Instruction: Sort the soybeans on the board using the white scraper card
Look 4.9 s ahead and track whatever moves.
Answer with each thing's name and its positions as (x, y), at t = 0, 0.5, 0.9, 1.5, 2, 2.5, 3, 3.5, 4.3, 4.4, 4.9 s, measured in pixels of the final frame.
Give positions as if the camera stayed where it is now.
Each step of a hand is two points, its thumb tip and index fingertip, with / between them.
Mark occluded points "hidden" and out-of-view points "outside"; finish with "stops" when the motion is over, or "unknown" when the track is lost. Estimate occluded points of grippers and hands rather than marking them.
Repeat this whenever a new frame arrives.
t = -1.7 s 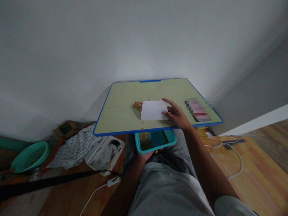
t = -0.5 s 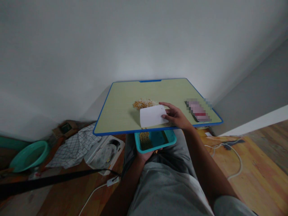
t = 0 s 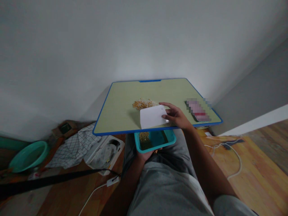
white scraper card: (153, 116) (158, 105) (158, 105) (156, 106) (156, 105) (161, 101) (160, 99) (168, 94) (170, 96) (170, 96) (159, 98)
right hand: (162, 117)/(159, 104) (165, 109)/(167, 97) (165, 109)/(167, 97) (163, 111)/(165, 97) (163, 111)/(165, 97) (168, 104)/(168, 96) (168, 104)/(171, 93) (174, 101)/(180, 87) (177, 102)/(181, 90) (177, 102)/(181, 90) (167, 103)/(169, 91)

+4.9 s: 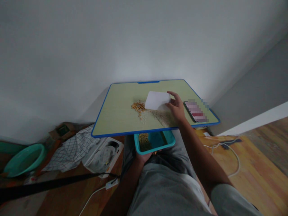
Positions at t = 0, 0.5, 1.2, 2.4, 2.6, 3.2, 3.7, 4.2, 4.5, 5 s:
white scraper card: (157, 100) (150, 101) (149, 105) (149, 107) (149, 107) (149, 108) (147, 110) (150, 108) stops
right hand: (165, 105)/(167, 93) (157, 104)/(157, 92) (157, 108)/(156, 96) (156, 109)/(156, 97) (156, 109)/(155, 97) (155, 110)/(155, 98) (155, 111)/(153, 99) (157, 109)/(156, 97) stops

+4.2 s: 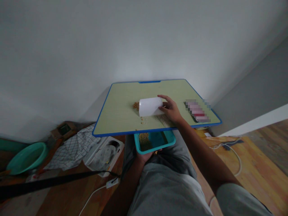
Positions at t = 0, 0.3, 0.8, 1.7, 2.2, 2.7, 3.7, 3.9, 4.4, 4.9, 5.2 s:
white scraper card: (151, 107) (151, 107) (150, 108) (150, 109) (151, 109) (150, 111) (150, 113) (151, 111) (151, 111) (151, 112) (150, 114)
right hand: (158, 108)/(157, 96) (158, 108)/(157, 97) (158, 109)/(157, 97) (157, 110)/(155, 98) (157, 111)/(155, 98) (157, 112)/(154, 99) (158, 113)/(154, 100) (158, 112)/(155, 100) (159, 112)/(156, 99) (159, 112)/(155, 100) (158, 114)/(154, 101)

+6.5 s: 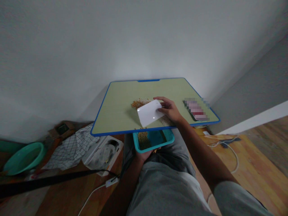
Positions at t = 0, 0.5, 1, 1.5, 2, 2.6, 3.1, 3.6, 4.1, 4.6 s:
white scraper card: (150, 113) (151, 112) (152, 111) (151, 114) (149, 113) (148, 113) (145, 116) (151, 110) (151, 113) (156, 101)
right hand: (158, 111)/(154, 99) (159, 110)/(155, 99) (160, 109)/(156, 98) (159, 111)/(154, 100) (156, 110)/(153, 99) (155, 111)/(152, 100) (153, 113)/(149, 103) (157, 109)/(156, 98) (157, 112)/(154, 102) (164, 105)/(168, 96)

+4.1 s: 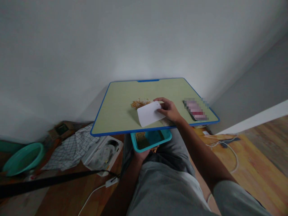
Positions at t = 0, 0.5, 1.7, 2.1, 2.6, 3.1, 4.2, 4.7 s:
white scraper card: (150, 113) (156, 101) (146, 121) (154, 120) (160, 117) (163, 115) (161, 110) (161, 110)
pile of white rice grains: (164, 121) (164, 121) (157, 108) (160, 107) (154, 104) (153, 104) hidden hidden
right hand: (157, 112)/(154, 102) (164, 105)/(168, 96) (147, 126)/(143, 112) (155, 124)/(154, 111) (162, 121)/(161, 109) (164, 118)/(163, 107) (161, 113)/(160, 103) (161, 112)/(161, 103)

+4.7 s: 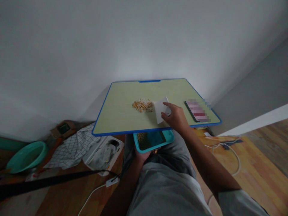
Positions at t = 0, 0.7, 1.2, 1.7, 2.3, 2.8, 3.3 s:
white scraper card: (162, 110) (162, 94) (164, 98) (164, 96) (163, 94) (162, 96) (161, 96)
right hand: (163, 113)/(162, 103) (167, 91)/(169, 95) (169, 94)/(171, 95) (170, 97)/(172, 95) (170, 96)/(172, 93) (168, 97)/(171, 94) (167, 98)/(169, 95)

